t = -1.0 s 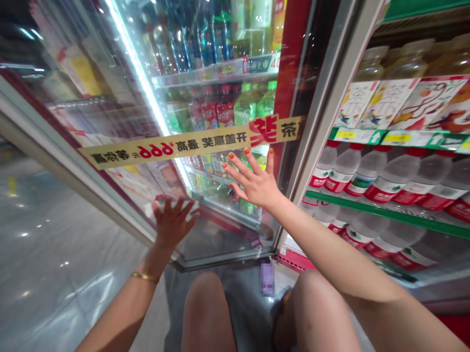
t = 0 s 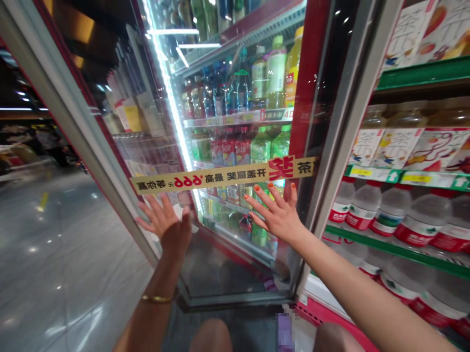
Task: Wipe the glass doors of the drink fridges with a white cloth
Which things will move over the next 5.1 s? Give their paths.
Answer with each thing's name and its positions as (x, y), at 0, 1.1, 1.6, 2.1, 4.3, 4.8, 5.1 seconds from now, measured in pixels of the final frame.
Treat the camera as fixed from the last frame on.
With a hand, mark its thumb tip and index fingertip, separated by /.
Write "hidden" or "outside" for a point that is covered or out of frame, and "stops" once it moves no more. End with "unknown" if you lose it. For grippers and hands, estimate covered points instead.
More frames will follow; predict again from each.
white cloth: (163, 215) (168, 221) (196, 232) (207, 226) (208, 231) (211, 237) (189, 190)
left hand: (198, 213)/(179, 196) (195, 227)/(192, 215) (224, 244)/(221, 229) (231, 244)/(233, 225) (233, 246)/(228, 230) (234, 245)/(239, 232) (212, 205)/(201, 187)
right hand: (252, 211)/(245, 196) (255, 206)/(247, 190) (256, 206)/(249, 190) (256, 205)/(248, 189) (257, 206)/(246, 184) (255, 206)/(248, 189) (255, 206)/(250, 190)

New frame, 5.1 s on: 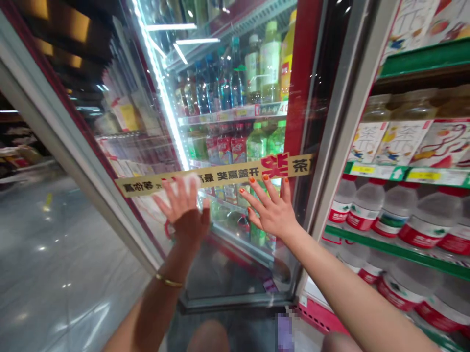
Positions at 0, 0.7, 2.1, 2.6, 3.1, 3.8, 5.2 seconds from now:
white cloth: (178, 192) (166, 211) (151, 193) (144, 195) (158, 193) (157, 184) (141, 195)
left hand: (204, 207)/(191, 187) (200, 215)/(198, 194) (195, 198)/(176, 173) (186, 204)/(161, 175) (201, 200)/(180, 173) (195, 186)/(160, 167) (186, 197)/(159, 178)
right hand: (249, 207)/(241, 191) (249, 191)/(244, 166) (250, 186)/(244, 152) (253, 185)/(247, 150) (254, 188)/(247, 149) (254, 187)/(247, 150) (250, 186)/(246, 153)

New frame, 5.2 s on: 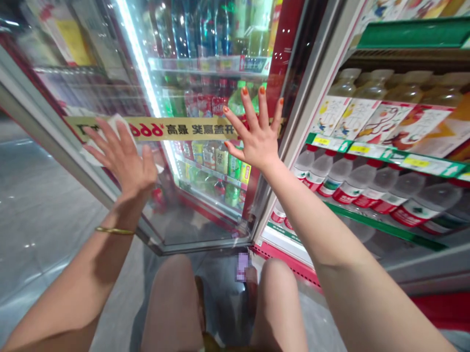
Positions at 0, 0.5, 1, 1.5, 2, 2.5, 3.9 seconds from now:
white cloth: (109, 140) (135, 138) (188, 141) (197, 138) (187, 135) (136, 160) (155, 181)
left hand: (161, 150)/(129, 125) (178, 153)/(157, 125) (203, 161)/(201, 130) (215, 165)/(223, 144) (208, 164)/(215, 144) (174, 171)/(173, 148) (188, 188)/(190, 175)
right hand: (227, 146)/(225, 110) (227, 145)/(226, 112) (231, 141)/(227, 111) (247, 119)/(241, 82) (246, 118)/(252, 75) (244, 117)/(253, 73) (245, 120)/(250, 81)

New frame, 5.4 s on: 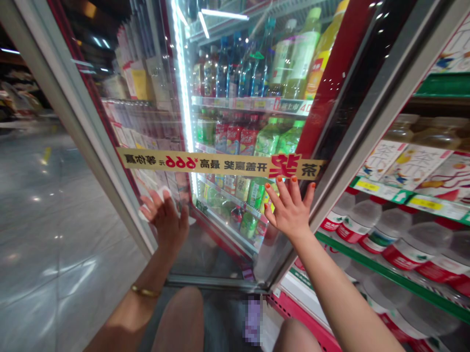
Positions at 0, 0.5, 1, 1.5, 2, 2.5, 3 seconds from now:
white cloth: (158, 207) (159, 198) (146, 193) (186, 185) (204, 160) (162, 56) (169, 81)
left hand: (191, 210)/(172, 193) (190, 208)/(174, 188) (184, 201)/(155, 183) (205, 205)/(193, 184) (229, 182)/(232, 155) (207, 77)/(187, 6) (202, 124)/(208, 80)
right hand: (267, 202)/(264, 184) (267, 202)/(262, 185) (247, 199)/(245, 179) (234, 182)/(231, 160) (271, 180)/(277, 158) (266, 179)/(278, 156) (266, 179)/(282, 156)

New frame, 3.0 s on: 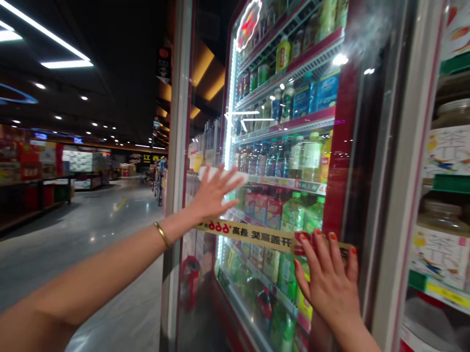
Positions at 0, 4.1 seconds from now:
white cloth: (220, 179) (265, 283)
right hand: (293, 259)/(303, 237) (242, 300)/(245, 274)

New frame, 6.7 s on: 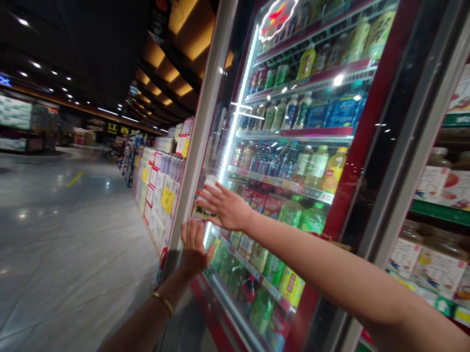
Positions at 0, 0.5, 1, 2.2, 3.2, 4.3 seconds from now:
white cloth: (211, 186) (341, 211) (337, 258) (336, 242) (281, 196) (285, 246)
left hand: (213, 243)/(200, 226) (227, 233)/(228, 215) (228, 237)/(226, 215) (229, 236)/(229, 215) (221, 239)/(219, 220) (212, 254)/(209, 228)
right hand: (206, 213)/(198, 195) (292, 225)/(297, 203) (293, 264)/(312, 247) (286, 249)/(297, 228) (259, 226)/(263, 201) (259, 273)/(259, 247)

